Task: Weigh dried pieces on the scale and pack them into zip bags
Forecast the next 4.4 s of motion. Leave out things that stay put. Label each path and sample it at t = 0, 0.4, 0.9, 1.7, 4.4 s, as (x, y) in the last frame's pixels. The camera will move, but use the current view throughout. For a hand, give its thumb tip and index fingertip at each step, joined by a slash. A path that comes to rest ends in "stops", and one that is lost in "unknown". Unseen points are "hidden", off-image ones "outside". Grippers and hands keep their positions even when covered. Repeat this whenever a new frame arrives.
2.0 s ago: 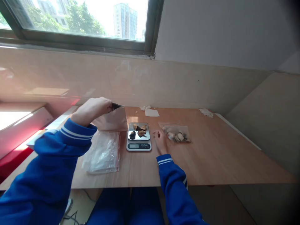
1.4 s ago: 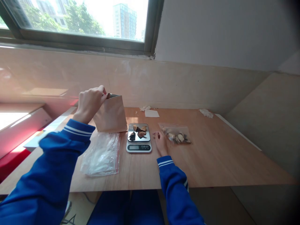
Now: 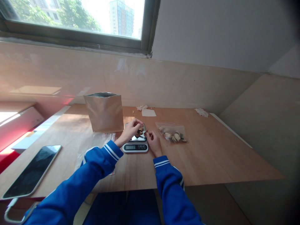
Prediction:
left hand: (141, 124)/(142, 125) (134, 128)/(136, 124) (134, 124)/(135, 123) (110, 122)/(115, 119) (98, 101)/(95, 102)

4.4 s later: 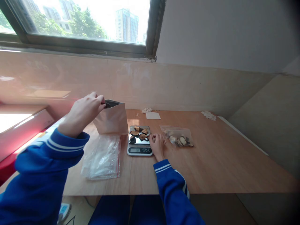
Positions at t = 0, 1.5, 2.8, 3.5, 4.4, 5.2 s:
left hand: (105, 105)/(102, 105) (140, 136)/(139, 134) (138, 140)/(141, 134) (121, 141)/(125, 139) (114, 139)/(118, 139) (111, 146)/(115, 150)
right hand: (151, 136)/(152, 138) (160, 137)/(160, 136) (149, 137)/(148, 132) (160, 131)/(157, 131) (152, 126)/(152, 126) (157, 134)/(153, 130)

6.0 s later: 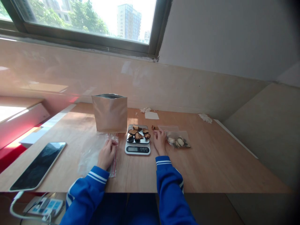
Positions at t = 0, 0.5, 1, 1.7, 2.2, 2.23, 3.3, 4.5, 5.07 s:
clear zip bag: (99, 155) (96, 157) (96, 156) (116, 144) (118, 141) (118, 141) (118, 137) stops
bunch of dried brown slices: (138, 134) (138, 134) (138, 134) (138, 134) (138, 134) (138, 134) (129, 129) (135, 135) (137, 134)
left hand: (114, 145)/(116, 145) (114, 151)/(111, 155) (110, 159)/(109, 164) (106, 145)/(103, 156) (117, 129)/(115, 138) (117, 129)/(115, 138) (118, 135)/(120, 142) stops
right hand: (156, 134)/(153, 132) (158, 133)/(154, 130) (129, 155)/(125, 155) (130, 147)/(130, 156) (147, 139)/(143, 130) (146, 139)/(143, 130) (122, 130)/(122, 127) (132, 138)/(135, 133) (136, 135)/(136, 131)

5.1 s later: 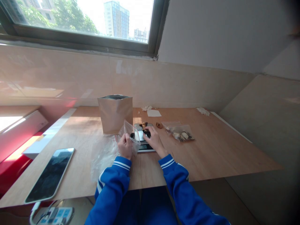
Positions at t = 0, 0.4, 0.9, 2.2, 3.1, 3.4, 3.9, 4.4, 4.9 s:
clear zip bag: (130, 136) (130, 137) (134, 140) (131, 136) (132, 139) (130, 138) (138, 138) (150, 144) (151, 146)
bunch of dried brown slices: (146, 133) (140, 134) (139, 130) (131, 140) (131, 137) (130, 136) (137, 140) (150, 146) (152, 148)
left hand: (127, 135)/(129, 143) (129, 136)/(130, 145) (130, 137)/(131, 145) (124, 134)/(127, 143) (124, 134)/(128, 143) (122, 134)/(126, 143) (124, 138)/(129, 140) (137, 136)/(138, 137) (139, 137)/(139, 139)
right hand: (145, 133)/(144, 130) (136, 139)/(138, 137) (134, 132)/(134, 128) (141, 125)/(142, 126) (126, 124)/(125, 122) (130, 123)/(128, 121) (144, 133)/(139, 133) (165, 135)/(158, 135) (168, 138)/(160, 140)

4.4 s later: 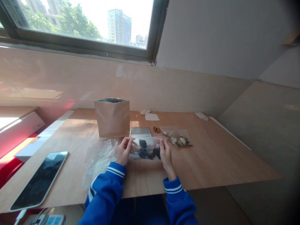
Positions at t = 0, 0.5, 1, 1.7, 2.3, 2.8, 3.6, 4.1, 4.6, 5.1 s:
clear zip bag: (145, 149) (147, 151) (147, 151) (147, 153) (147, 153) stops
left hand: (132, 141)/(134, 141) (134, 142)/(135, 143) (134, 142)/(135, 144) (134, 143)/(134, 147) (136, 145)/(136, 146) (136, 145)/(135, 146) (136, 146)/(136, 146) (136, 146)/(135, 147) (137, 147)/(137, 148) (140, 147)/(139, 149)
right hand: (161, 140)/(154, 140) (164, 143)/(156, 145) (163, 143)/(161, 143) (164, 145)/(161, 145) (163, 145)/(161, 145) (161, 145)/(160, 145) (157, 146)/(156, 145) (157, 146)/(156, 146) (155, 148)/(155, 148) (155, 148)/(154, 148)

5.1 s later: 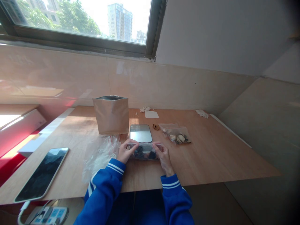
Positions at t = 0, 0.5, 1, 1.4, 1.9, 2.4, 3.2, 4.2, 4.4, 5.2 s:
clear zip bag: (144, 151) (144, 151) (144, 152) (144, 152) (141, 153) (140, 154) (141, 151) (177, 141) stops
bunch of dried brown slices: (144, 153) (144, 154) (144, 154) (144, 154) (141, 155) (140, 156) (141, 154) (177, 146) (181, 144) (181, 144)
single dried brown slice: (156, 127) (156, 127) (156, 127) (156, 127) (156, 127) (156, 127) (156, 127) (156, 127) (153, 128) (145, 131)
right hand: (154, 145)/(152, 145) (152, 145)/(151, 146) (149, 146)/(148, 147) (150, 145)/(151, 137) (143, 143)/(141, 149) (143, 144)/(142, 149) (155, 141)/(152, 146) (173, 129)/(174, 124) (154, 128)/(152, 123) (149, 132)/(146, 125)

